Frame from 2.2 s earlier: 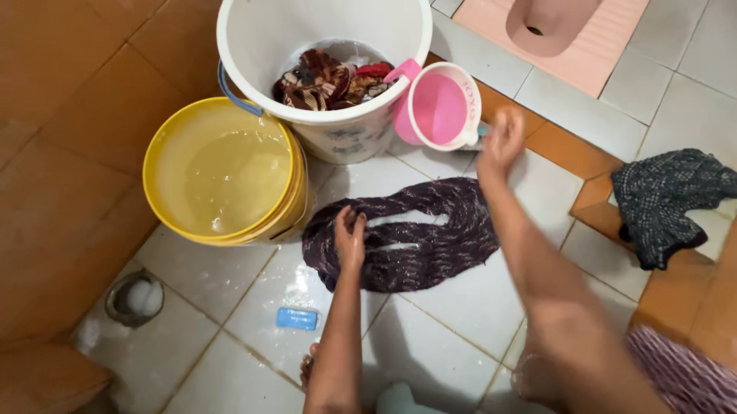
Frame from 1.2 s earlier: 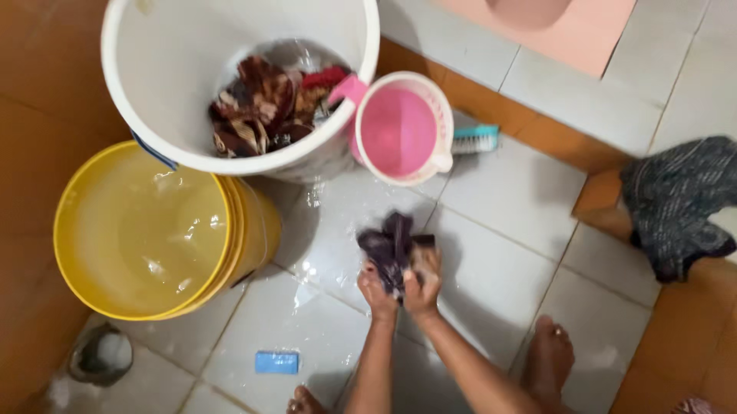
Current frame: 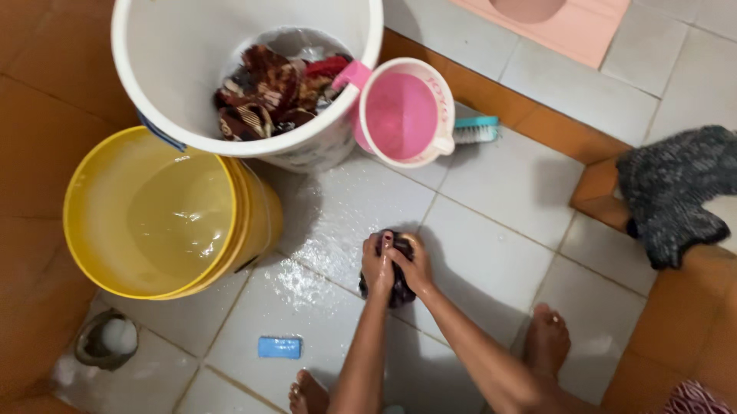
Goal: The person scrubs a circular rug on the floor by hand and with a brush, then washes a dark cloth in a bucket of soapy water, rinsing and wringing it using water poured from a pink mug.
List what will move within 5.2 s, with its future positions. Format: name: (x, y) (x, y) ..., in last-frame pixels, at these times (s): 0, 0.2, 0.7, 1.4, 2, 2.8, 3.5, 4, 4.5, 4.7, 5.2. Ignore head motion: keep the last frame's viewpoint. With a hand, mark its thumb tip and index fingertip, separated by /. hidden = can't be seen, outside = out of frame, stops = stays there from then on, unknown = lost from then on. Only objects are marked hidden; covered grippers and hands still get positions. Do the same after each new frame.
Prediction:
dark purple patterned cloth: (395, 271) (394, 244) (383, 262) (403, 322) (369, 268) (377, 262) (382, 288) (351, 312) (151, 210) (237, 214) (279, 204)
left hand: (387, 235)/(385, 236) (382, 252)/(387, 254) (374, 233)/(358, 217) (404, 313)/(398, 301) (378, 252)/(354, 238) (382, 245)/(383, 255) (427, 307)/(406, 282) (353, 246)/(360, 224) outside (184, 173)/(179, 170) (192, 163)/(192, 173)
right hand: (386, 256)/(398, 239) (411, 265)/(416, 252) (383, 244)/(386, 222) (402, 325)/(410, 299) (383, 273)/(392, 238) (391, 270)/(399, 255) (424, 304)/(425, 281) (360, 266)/(365, 261) (272, 276)/(279, 238) (292, 265)/(293, 248) (306, 292)/(307, 278)

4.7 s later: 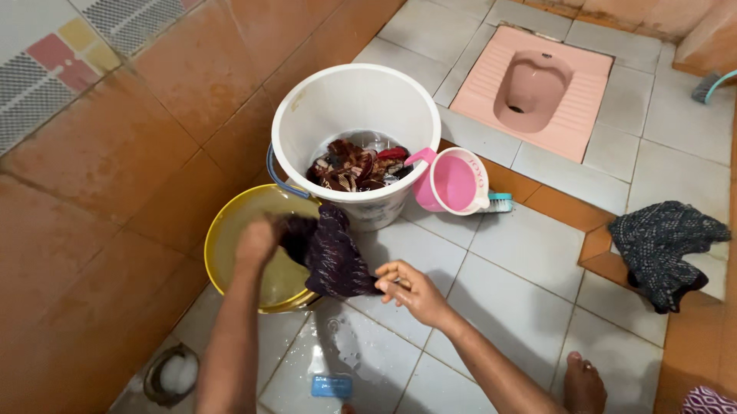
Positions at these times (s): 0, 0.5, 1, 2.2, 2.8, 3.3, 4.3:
dark purple patterned cloth: (328, 253) (340, 259) (398, 251) (496, 304) (497, 307) (528, 307) (484, 318)
left hand: (282, 224)/(275, 224) (279, 221)/(274, 230) (398, 171)/(404, 183) (492, 299)/(478, 250) (478, 271)/(479, 256) (435, 233)/(436, 225) (502, 277)/(480, 262)
right hand: (384, 282)/(380, 273) (382, 316)/(379, 308) (387, 309)/(428, 229) (559, 284)/(528, 286) (543, 373)/(533, 279) (571, 303)/(500, 288) (459, 324)/(483, 281)

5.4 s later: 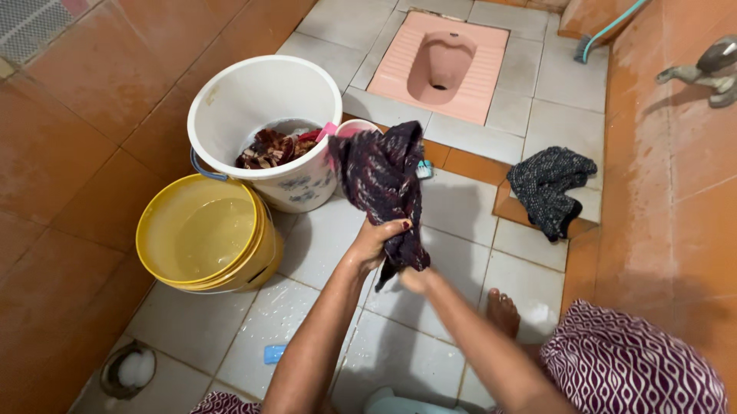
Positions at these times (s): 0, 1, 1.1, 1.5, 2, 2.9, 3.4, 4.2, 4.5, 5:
dark purple patterned cloth: (382, 190) (367, 226) (370, 233) (372, 275) (368, 217) (385, 275) (377, 259) (382, 272) (378, 273) (283, 218)
left hand: (405, 222)/(404, 206) (384, 253)/(382, 250) (383, 257)/(380, 252) (340, 254)/(320, 247) (353, 216)/(364, 224) (396, 290)/(379, 274) (365, 236)/(362, 249) (374, 264)/(372, 266) (362, 256)/(361, 267) (281, 176)/(282, 183)
right hand: (416, 228)/(390, 226) (375, 280)/(386, 279) (386, 283)/(395, 269) (393, 243)/(400, 228) (372, 223)/(378, 217) (391, 306)/(389, 283) (371, 265)/(376, 242) (381, 302)/(381, 261) (372, 292)/(373, 257) (285, 207)/(283, 194)

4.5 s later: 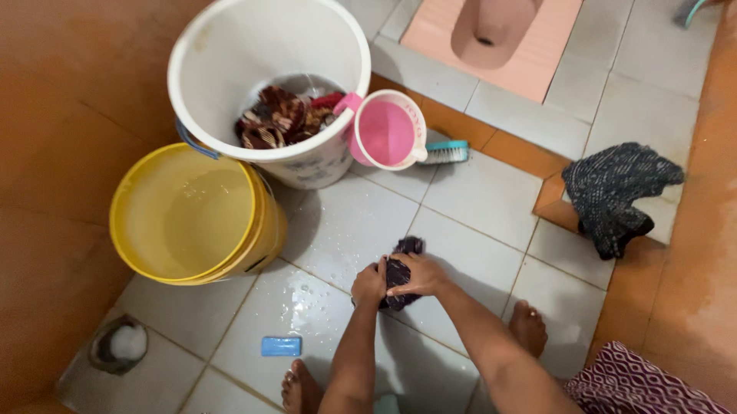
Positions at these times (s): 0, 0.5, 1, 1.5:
dark purple patterned cloth: (398, 274) (292, 239) (124, 234) (226, 212)
left hand: (381, 254)/(379, 263) (293, 181)/(293, 181) (98, 160)/(58, 124) (256, 238)/(255, 219)
right hand: (390, 296)/(393, 254) (296, 226)/(294, 201) (164, 230)/(171, 158) (293, 313)/(290, 295)

